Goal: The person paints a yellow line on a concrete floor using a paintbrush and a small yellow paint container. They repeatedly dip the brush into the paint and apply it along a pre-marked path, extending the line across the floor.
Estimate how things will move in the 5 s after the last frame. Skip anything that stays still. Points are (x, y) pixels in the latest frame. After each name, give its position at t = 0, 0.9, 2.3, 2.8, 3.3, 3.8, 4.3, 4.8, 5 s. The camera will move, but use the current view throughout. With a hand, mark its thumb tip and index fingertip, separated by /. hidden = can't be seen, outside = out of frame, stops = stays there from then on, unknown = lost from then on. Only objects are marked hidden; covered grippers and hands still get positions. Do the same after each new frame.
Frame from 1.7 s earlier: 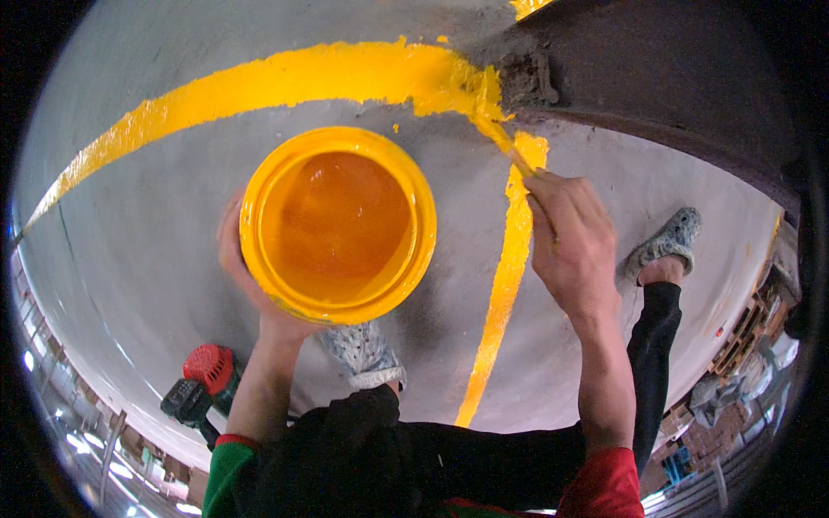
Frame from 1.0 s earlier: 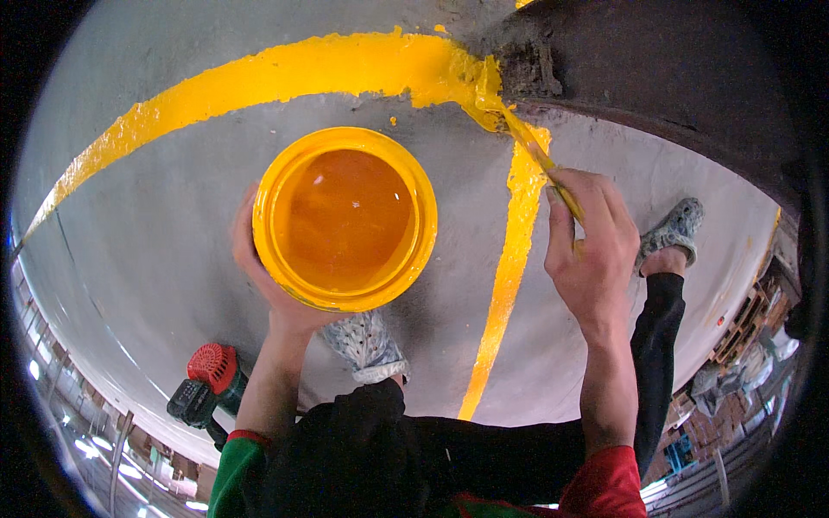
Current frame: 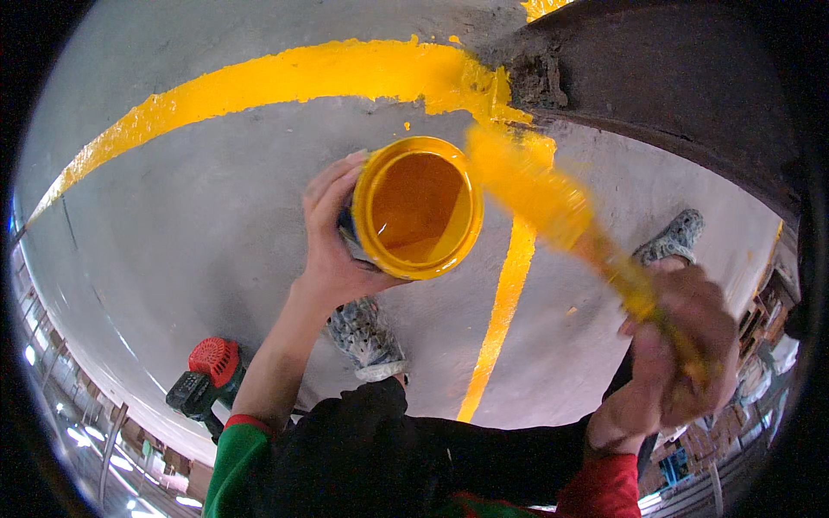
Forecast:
open yellow paint can: (412, 210) (417, 161) (384, 174) (376, 177) (355, 175) (357, 176) (376, 191) (373, 238) (347, 228)
yellow-coated paintbrush: (589, 246) (590, 173) (541, 149) (518, 159) (528, 169) (516, 160) (587, 164) (596, 135) (615, 118)
left hand: (421, 253)/(357, 176) (425, 214)/(358, 133) (412, 234)/(307, 154) (404, 231)/(302, 160) (388, 231)/(276, 163) (387, 231)/(278, 162) (399, 244)/(291, 173) (421, 299)/(245, 263) (426, 288)/(216, 293)
right hand: (633, 315)/(649, 292) (618, 201)/(620, 180) (552, 184)/(557, 164) (522, 195)/(516, 165) (550, 238)/(533, 205) (547, 224)/(536, 198) (604, 184)/(602, 169) (618, 142)/(613, 131) (634, 119)/(626, 109)

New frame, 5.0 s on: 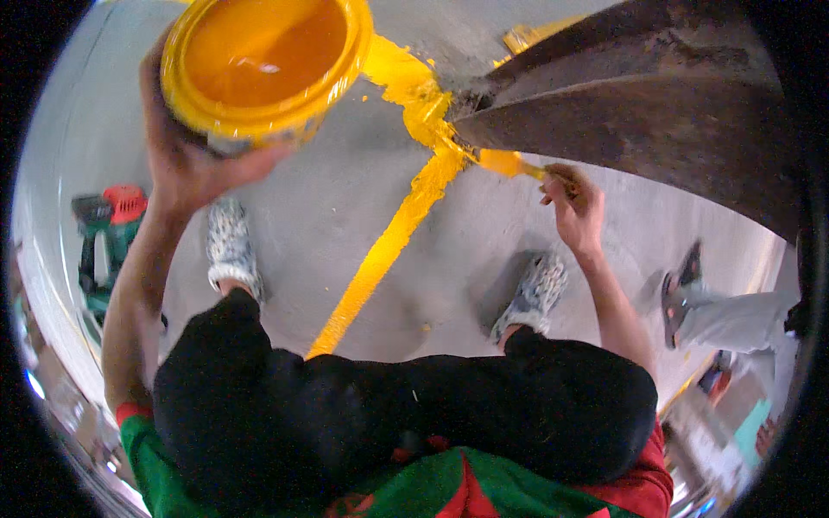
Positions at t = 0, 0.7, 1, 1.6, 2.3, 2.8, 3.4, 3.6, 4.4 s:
open yellow paint can: (266, 62) (261, 227) (321, 251) (389, 282) (415, 301) (431, 313) (433, 330) stops
yellow-coated paintbrush: (531, 171) (462, 158) (437, 138) (476, 174) (437, 146) (462, 184) (429, 95) (435, 99) (418, 98)
left hand: (282, 154)/(195, 38) (330, 260)/(199, 238) (379, 277)/(262, 266) (437, 307)/(333, 306) unknown
right hand: (548, 176)/(547, 170) (485, 176)/(474, 163) (458, 165)/(443, 151) (504, 188)/(479, 180) (459, 176)/(446, 169) (493, 208)/(474, 195) (393, 66)/(402, 42) (401, 77)/(420, 56) (398, 91)/(415, 72)

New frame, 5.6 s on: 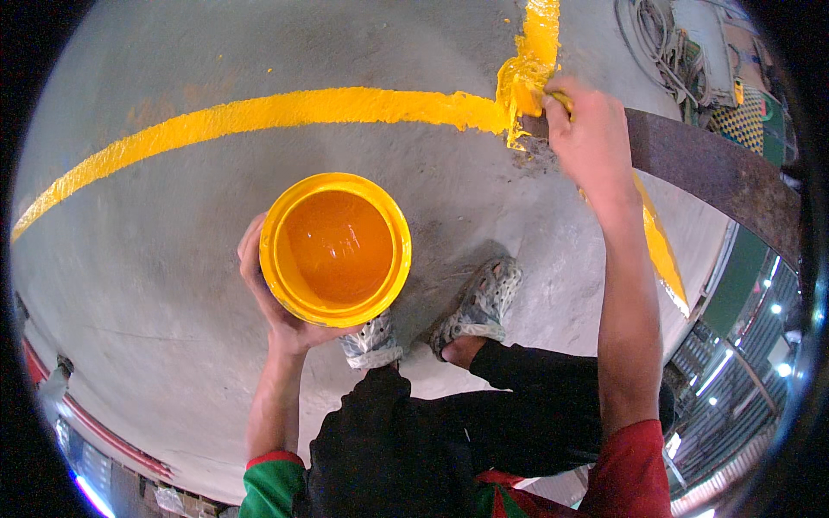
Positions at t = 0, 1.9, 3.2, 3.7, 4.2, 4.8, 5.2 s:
open yellow paint can: (335, 250) (480, 247) (442, 223) (454, 235) (452, 237) (456, 242) (477, 233)
yellow-coated paintbrush: (544, 97) (505, 255) (544, 168) (530, 158) (551, 184) (584, 186) (605, 197)
left hand: (368, 317)/(257, 231) (460, 282)/(479, 221) (450, 276)/(395, 201) (457, 294)/(407, 212) (459, 297)/(407, 218) (461, 300)/(416, 219) (466, 282)/(455, 206)
right hand: (546, 98)/(549, 90) (512, 285)/(519, 273) (546, 179)/(551, 170) (533, 168)/(538, 160) (565, 187)/(566, 184) (593, 194)/(592, 189) (621, 208)/(618, 201)

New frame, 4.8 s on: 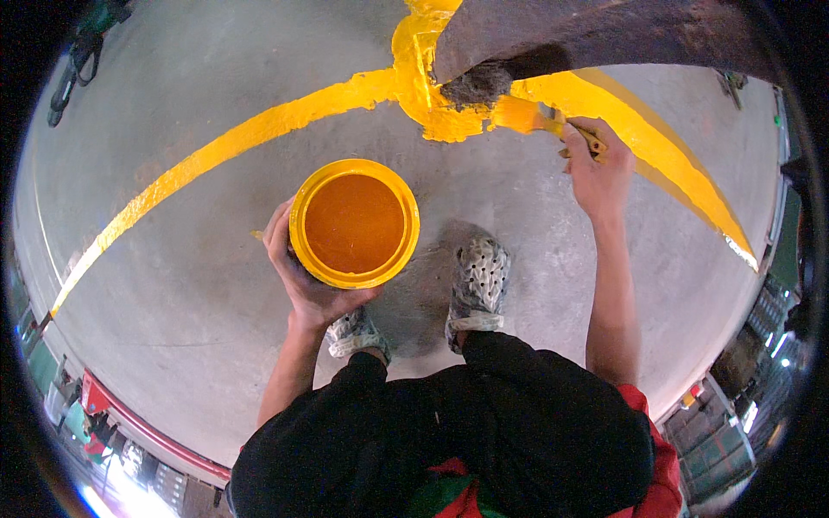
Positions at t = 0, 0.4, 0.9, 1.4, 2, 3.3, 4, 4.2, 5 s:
open yellow paint can: (354, 224) (380, 210) (426, 204) (396, 152) (368, 181) (349, 196) (336, 200) (336, 200) (323, 203)
yellow-coated paintbrush: (549, 124) (571, 129) (457, 205) (551, 130) (488, 128) (432, 114) (448, 139) (464, 143) (451, 107)
left hand: (387, 284)/(291, 212) (398, 264)/(322, 191) (422, 249)/(389, 171) (410, 200)/(347, 128) (396, 231)/(307, 170) (385, 251)/(284, 188) (375, 258)/(267, 200) (375, 259)/(268, 198) (364, 257)/(257, 204)
right hand: (563, 131)/(564, 126) (597, 138)/(595, 131) (471, 214)/(469, 198) (585, 147)/(580, 138) (514, 137)/(516, 129) (448, 162)/(440, 133) (472, 178)/(460, 158) (489, 188)/(478, 174) (461, 118)/(470, 107)

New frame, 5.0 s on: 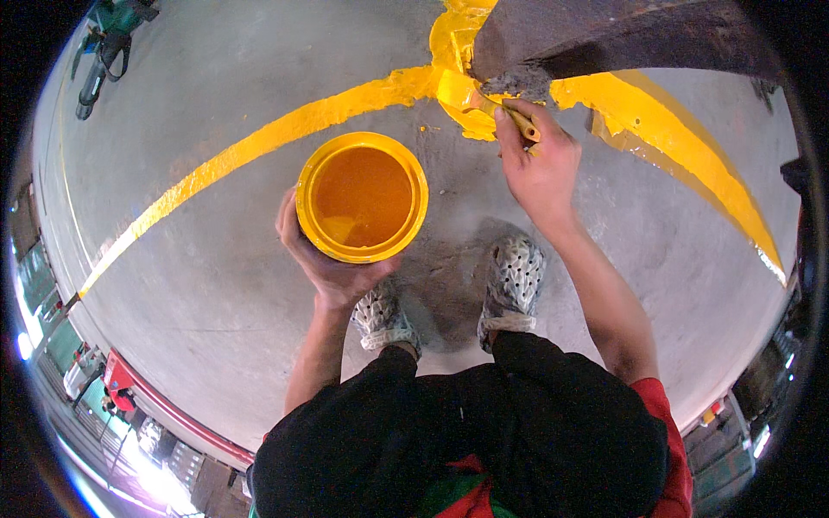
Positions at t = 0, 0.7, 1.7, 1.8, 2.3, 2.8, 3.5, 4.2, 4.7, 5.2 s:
yellow-coated paintbrush: (490, 106) (495, 128) (570, 127) (558, 127) (534, 128) (602, 104) (582, 120) (568, 136) (601, 122) (600, 128)
right hand: (500, 118)/(509, 106) (509, 141)/(519, 136) (592, 129)/(591, 121) (581, 128)/(582, 118) (554, 155)/(547, 134) (604, 124)/(606, 111) (588, 133)/(591, 123) (578, 153)/(577, 140) (613, 137)/(616, 126) (604, 151)/(605, 138)

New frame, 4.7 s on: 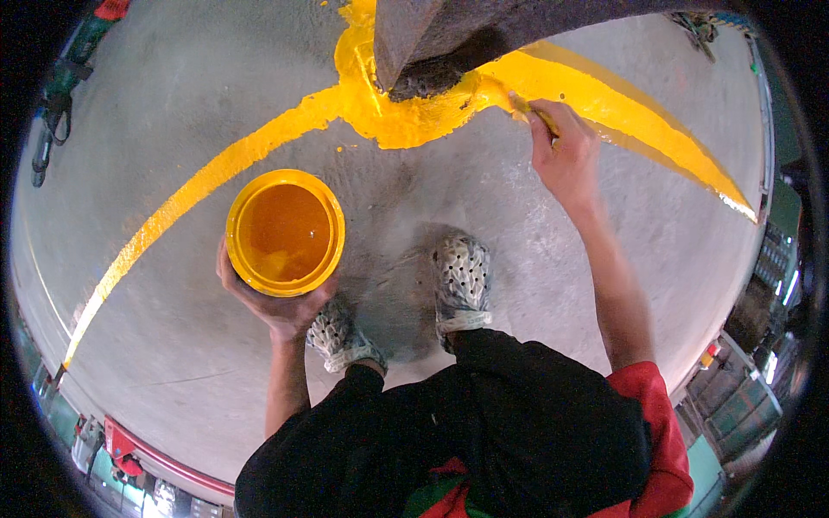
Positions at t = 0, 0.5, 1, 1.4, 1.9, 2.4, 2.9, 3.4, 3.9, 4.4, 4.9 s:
yellow-coated paintbrush: (517, 105) (515, 112) (499, 118) (505, 83) (531, 113) (521, 122) (460, 155) (531, 123) (484, 147) (447, 167) (521, 119)
right hand: (532, 117)/(534, 106) (524, 134)/(522, 121) (529, 122)/(529, 110) (519, 88)/(521, 78) (536, 121)/(541, 114) (519, 132)/(528, 125) (459, 165)/(473, 163) (524, 137)/(535, 130) (488, 156)/(501, 151) (451, 177)/(463, 173) (540, 131)/(550, 126)

